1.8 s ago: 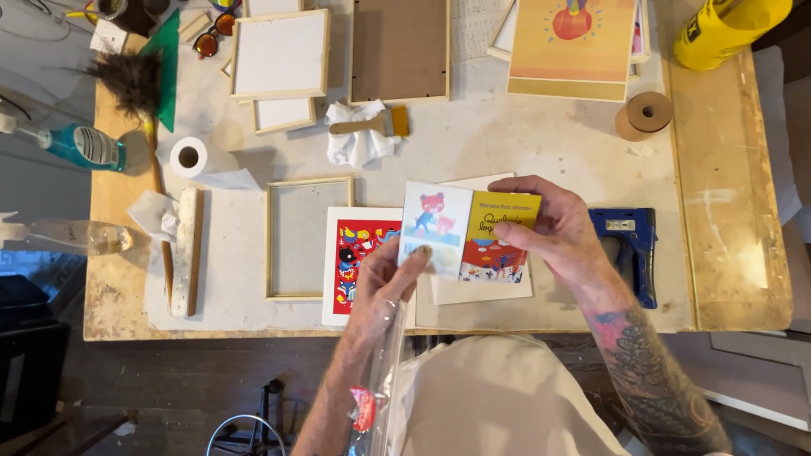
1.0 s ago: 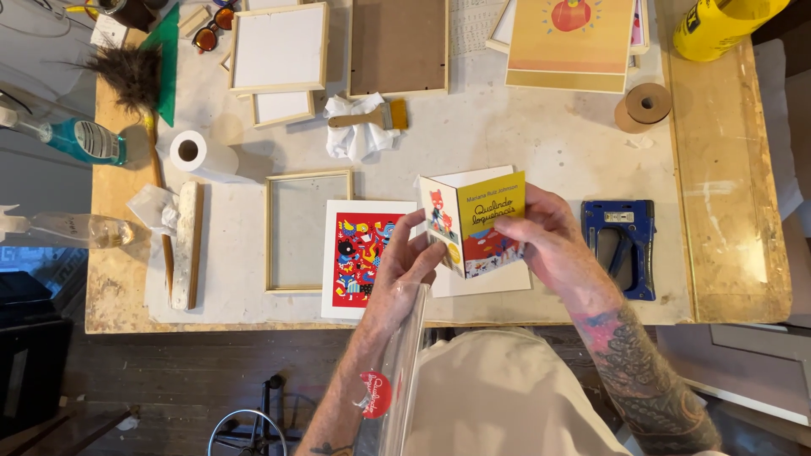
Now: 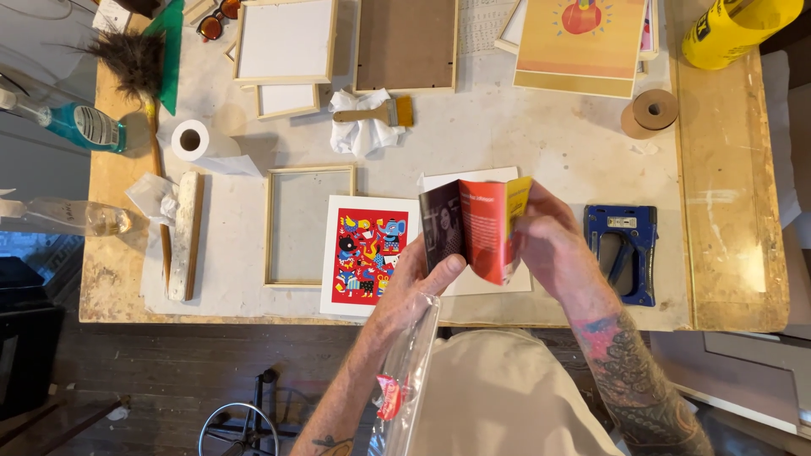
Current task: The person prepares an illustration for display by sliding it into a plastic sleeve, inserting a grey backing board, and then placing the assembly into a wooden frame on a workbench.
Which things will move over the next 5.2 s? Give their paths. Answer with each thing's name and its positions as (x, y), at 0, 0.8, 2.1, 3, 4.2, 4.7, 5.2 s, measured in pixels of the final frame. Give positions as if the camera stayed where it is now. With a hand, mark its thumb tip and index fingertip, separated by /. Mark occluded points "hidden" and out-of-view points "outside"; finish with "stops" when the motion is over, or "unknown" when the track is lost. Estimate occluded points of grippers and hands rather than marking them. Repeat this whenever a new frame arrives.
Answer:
small yellow and red illustrated booklet: (476, 229) (485, 207) (539, 275) (563, 280) (543, 290) (516, 301) (501, 320)
clear plastic sleeve with grey board and red sticker: (405, 374) (388, 364) (421, 247) (451, 314) (434, 352) (413, 356) (408, 361)
left hand: (462, 256)/(466, 245) (427, 223)/(475, 257) (462, 120)/(453, 170) (473, 303)/(467, 312) (486, 259)/(451, 287) (458, 293)/(425, 238) (458, 300)/(425, 249)
right hand: (516, 226)/(493, 196) (496, 190)/(502, 160) (541, 279)/(537, 248) (567, 266)/(546, 260) (559, 297)/(564, 265) (533, 309)/(537, 278) (519, 328)/(521, 296)

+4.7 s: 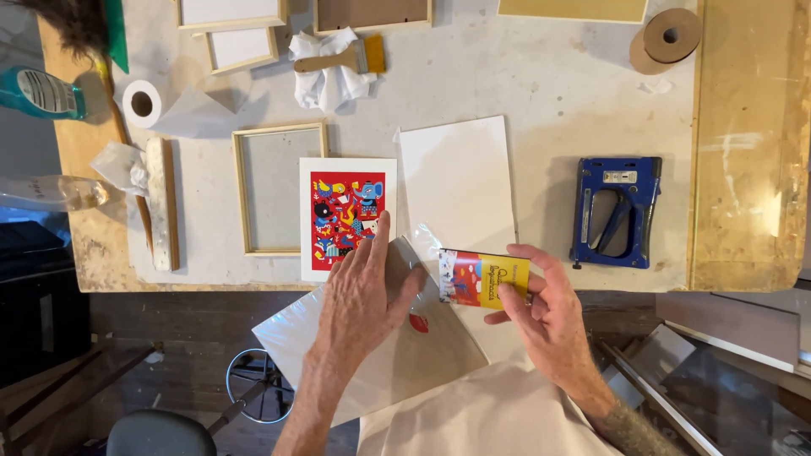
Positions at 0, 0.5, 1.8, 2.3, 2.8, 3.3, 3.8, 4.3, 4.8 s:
small yellow and red illustrated booklet: (484, 280) (466, 302) (390, 208) (364, 185) (417, 100) outside outside hidden hidden
clear plastic sleeve with grey board and red sticker: (374, 339) (371, 342) (372, 226) (351, 176) (399, 103) outside (435, 1) (404, 16) (404, 16)
red animal illustration print with white border and back: (347, 218) (347, 218) (347, 218) (347, 218) (347, 218) (347, 218) (329, 214) (333, 225) (315, 229)
left hand: (420, 273)/(384, 213) (421, 280)/(385, 226) (310, 170)/(336, 188) (223, 193)/(257, 190) (309, 138)/(309, 115) (302, 244)/(303, 234) (302, 270)/(301, 267) (304, 275)/(306, 259) (295, 283)/(289, 259)
right hand: (501, 290)/(509, 254) (485, 311)/(489, 276) (416, 225)/(385, 197) (394, 194)/(385, 128) (464, 81)/(472, 29) outside outside (385, 255)/(398, 241) (382, 246)/(384, 229)

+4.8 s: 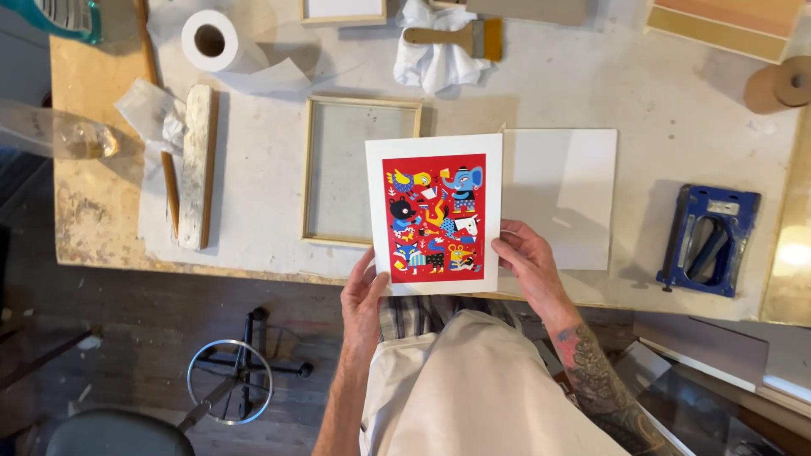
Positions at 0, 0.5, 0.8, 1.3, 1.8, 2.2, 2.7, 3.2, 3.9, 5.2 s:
red animal illustration print with white border and back: (435, 217) (384, 190) (375, 178) (387, 137) (357, 167) (383, 195) (373, 173) (368, 174) (364, 175) (297, 179)
light wooden picture frame with glass: (359, 172) (359, 172) (359, 172) (359, 172) (359, 172) (359, 172) (359, 172) (359, 172) (357, 171) (297, 179)
plain white sheet: (559, 199) (559, 199) (559, 199) (559, 199) (559, 199) (559, 199) (559, 199) (559, 199) (559, 199) (543, 194)
left hand: (384, 274)/(374, 246) (305, 253)/(305, 224) (270, 245)/(276, 211) (278, 226)/(246, 170) (274, 197)/(284, 174) (303, 204)/(297, 182) (307, 194)/(299, 174) (302, 238)/(292, 196) (305, 230)/(292, 194) (505, 241)/(482, 211)
right hand: (495, 243)/(493, 226) (444, 225)/(437, 211) (418, 217)/(415, 200) (399, 205)/(399, 185) (372, 194)/(396, 155) (409, 220)/(426, 198) (396, 193)/(414, 176) (394, 197)/(409, 175) (385, 201)/(407, 175) (571, 244)/(605, 220)

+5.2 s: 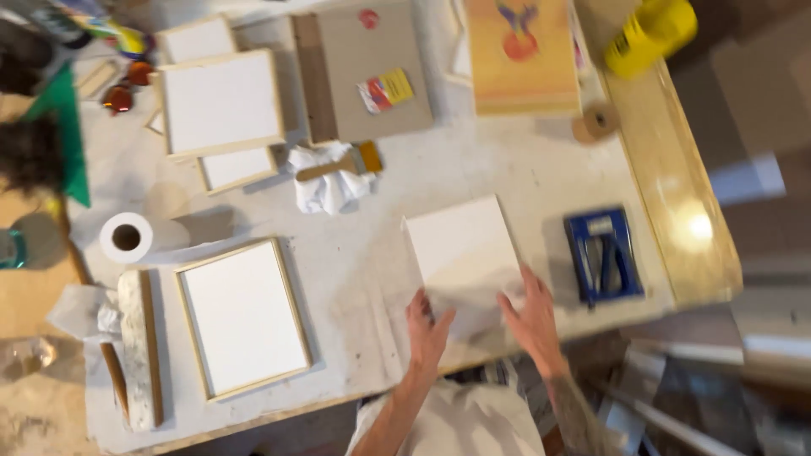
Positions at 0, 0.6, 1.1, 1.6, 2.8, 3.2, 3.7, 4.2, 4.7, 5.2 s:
plain white sheet: (465, 260) (401, 99) (386, 85) stops
long narrow board, white on one side and brown on the other: hidden outside outside outside outside outside outside (384, 161) (437, 179) (468, 222)
left hand: (450, 311)/(423, 289) (390, 267)/(377, 255) (399, 313)/(397, 302) (384, 222)/(378, 205) (401, 223)/(383, 201) (401, 220)/(381, 199) (396, 218)/(376, 197) (397, 181)/(394, 165) (466, 274)/(463, 252) (465, 296)/(487, 274)
right hand: (502, 296)/(522, 265) (450, 117)/(453, 98) (431, 112)/(444, 91) (462, 104)/(465, 97) outside outside outside (533, 277)/(553, 238) (510, 361)/(511, 319) (541, 423)/(567, 371)

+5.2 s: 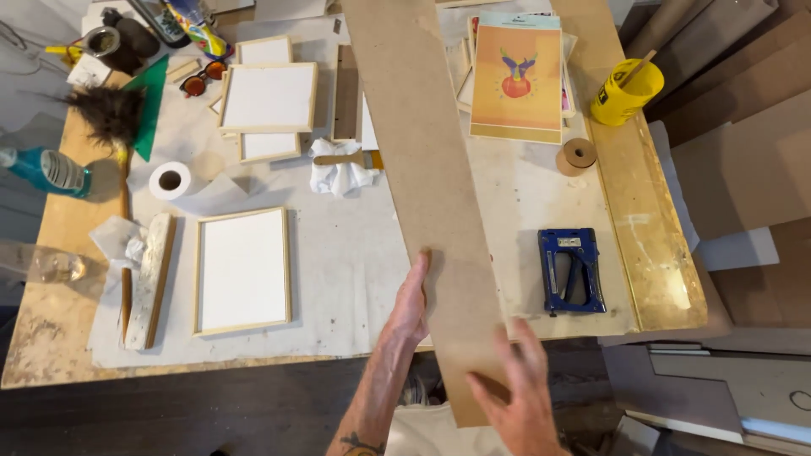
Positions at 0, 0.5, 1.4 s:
long narrow board, white on one side and brown on the other: (433, 196) (445, 209) (453, 281)
left hand: (421, 256)/(448, 252) (411, 265)/(463, 253) (428, 329)/(430, 316)
right hand: (469, 380)/(495, 329) (521, 380)/(529, 344) (480, 362)/(485, 356)

